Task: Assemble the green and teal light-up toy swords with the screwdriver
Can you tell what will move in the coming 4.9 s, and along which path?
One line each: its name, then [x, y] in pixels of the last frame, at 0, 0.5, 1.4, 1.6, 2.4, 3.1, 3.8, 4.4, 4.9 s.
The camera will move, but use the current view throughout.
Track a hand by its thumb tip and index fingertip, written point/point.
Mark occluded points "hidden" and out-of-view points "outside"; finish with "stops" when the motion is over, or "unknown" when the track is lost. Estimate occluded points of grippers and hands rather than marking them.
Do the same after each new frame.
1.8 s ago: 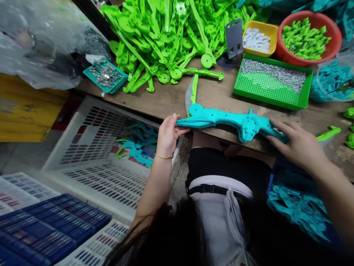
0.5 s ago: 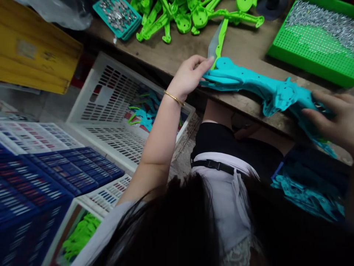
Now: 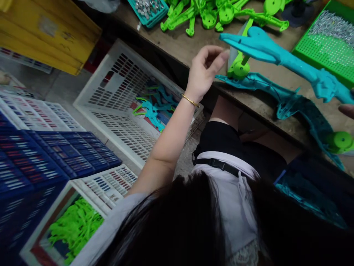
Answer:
teal and green toy sword: [289, 106] [292, 106] [283, 107] [278, 108] [301, 103] outside outside outside [329, 118]
teal sword shell half: [304, 96] [310, 93] [290, 101] [288, 104] hidden hidden hidden hidden hidden
left hand: [228, 55]/[226, 56] [242, 65]/[233, 69] [215, 61]/[213, 64] [223, 56]/[223, 56] [330, 138]/[308, 130] outside/[331, 131] outside/[334, 127] outside/[348, 128] outside/[328, 122]

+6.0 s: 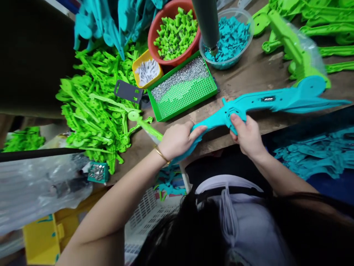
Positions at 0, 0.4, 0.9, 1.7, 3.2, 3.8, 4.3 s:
teal and green toy sword: [233, 113] [236, 104] [239, 99] [230, 103] [182, 133] [190, 124] [185, 126]
left hand: [207, 124]/[195, 134] [209, 117]/[195, 131] [214, 110]/[199, 125] [208, 114]/[196, 125] [180, 160]/[190, 151] [189, 156]/[195, 145] [188, 155]/[193, 142]
right hand: [229, 114]/[234, 125] [186, 153]/[196, 158] [168, 159]/[180, 164] [164, 154]/[174, 162] [179, 177]/[192, 188] [179, 175]/[190, 185] [177, 177]/[185, 184]

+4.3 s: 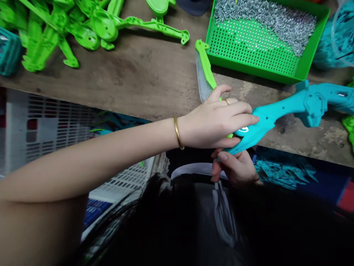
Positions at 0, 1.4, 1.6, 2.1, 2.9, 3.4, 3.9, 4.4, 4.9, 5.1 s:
teal and green toy sword: [311, 105] [289, 118] [287, 122] [256, 122] [240, 115] [241, 114] [239, 115] stops
small teal cover piece: hidden hidden hidden hidden hidden [325, 87] [303, 95] [312, 90] [303, 97] [304, 97]
left hand: [241, 135]/[255, 124] [270, 122]/[243, 119] [270, 124]/[241, 121] [240, 125]/[218, 111] [228, 107]/[212, 110] [229, 104]/[211, 108] [227, 105]/[209, 108] [227, 105]/[209, 108] [227, 105]/[209, 109] [228, 108]/[210, 111]
right hand: [219, 155]/[214, 166] [193, 148]/[189, 153] [188, 145]/[184, 159] [295, 107]/[285, 117] outside/[353, 44] [341, 86]/[334, 82] [307, 91]/[304, 91] [312, 87]/[317, 86] [313, 92]/[306, 89] [323, 93]/[311, 91]

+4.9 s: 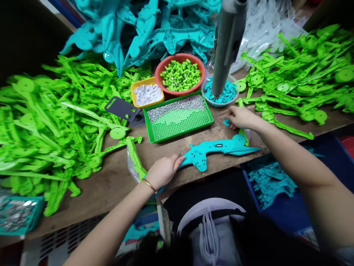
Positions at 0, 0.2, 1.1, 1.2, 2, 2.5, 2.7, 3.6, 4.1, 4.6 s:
small teal cover piece: [226, 123] [227, 123] [236, 98] [221, 131] hidden hidden hidden hidden hidden hidden
right hand: [228, 118]/[225, 117] [232, 116]/[228, 117] [235, 103]/[231, 99] [225, 128]/[221, 126] [215, 146]/[214, 147] [213, 146]/[215, 147] [213, 146]/[215, 147] [215, 148]/[212, 144] [220, 149]/[221, 147] [217, 148]/[218, 145]

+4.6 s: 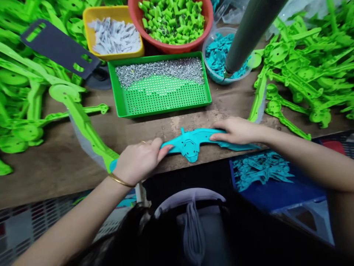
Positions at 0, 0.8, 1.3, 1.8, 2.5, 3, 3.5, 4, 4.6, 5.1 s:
teal and green toy sword: [190, 146] [191, 145] [192, 144] [195, 147] [208, 146] [200, 151] [178, 157] [174, 152] [171, 155] [167, 154]
grey electric screwdriver: [252, 31] [252, 31] [252, 31] [252, 31] outside hidden hidden hidden hidden hidden
left hand: [171, 147]/[157, 150] [172, 145]/[160, 146] [174, 144]/[164, 146] [174, 149]/[163, 150] [193, 145]/[183, 144] [128, 130]/[112, 110] [112, 116]/[105, 113] [93, 110]/[82, 108] [102, 113]/[98, 109] [102, 111]/[99, 109]
right hand: [210, 138]/[212, 134] [202, 137]/[194, 129] [225, 105]/[219, 101] [272, 64]/[258, 83] unknown

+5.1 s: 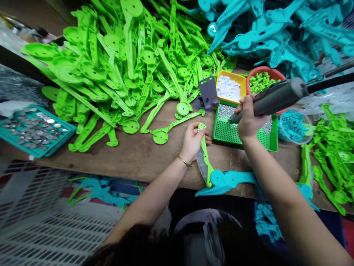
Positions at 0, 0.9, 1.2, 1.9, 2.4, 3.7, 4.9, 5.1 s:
teal and green toy sword: [253, 181] [246, 181] [244, 181] [251, 177] [254, 176] [262, 175] [271, 174] [263, 172]
grey electric screwdriver: [272, 100] [251, 94] [238, 95] [274, 86] [278, 100] [261, 143] hidden hidden
left hand: [207, 129]/[202, 126] [209, 128]/[203, 125] [208, 128]/[204, 125] [206, 125]/[201, 121] [203, 126]/[194, 123] [210, 152]/[199, 138] [215, 158]/[201, 140] [215, 159]/[201, 140]
right hand: [249, 96]/[246, 99] [223, 88]/[222, 87] [214, 96]/[218, 92] [228, 88]/[230, 85] [247, 96]/[250, 95] [220, 128]/[224, 121] [254, 144]/[262, 134] [230, 154]/[239, 141]

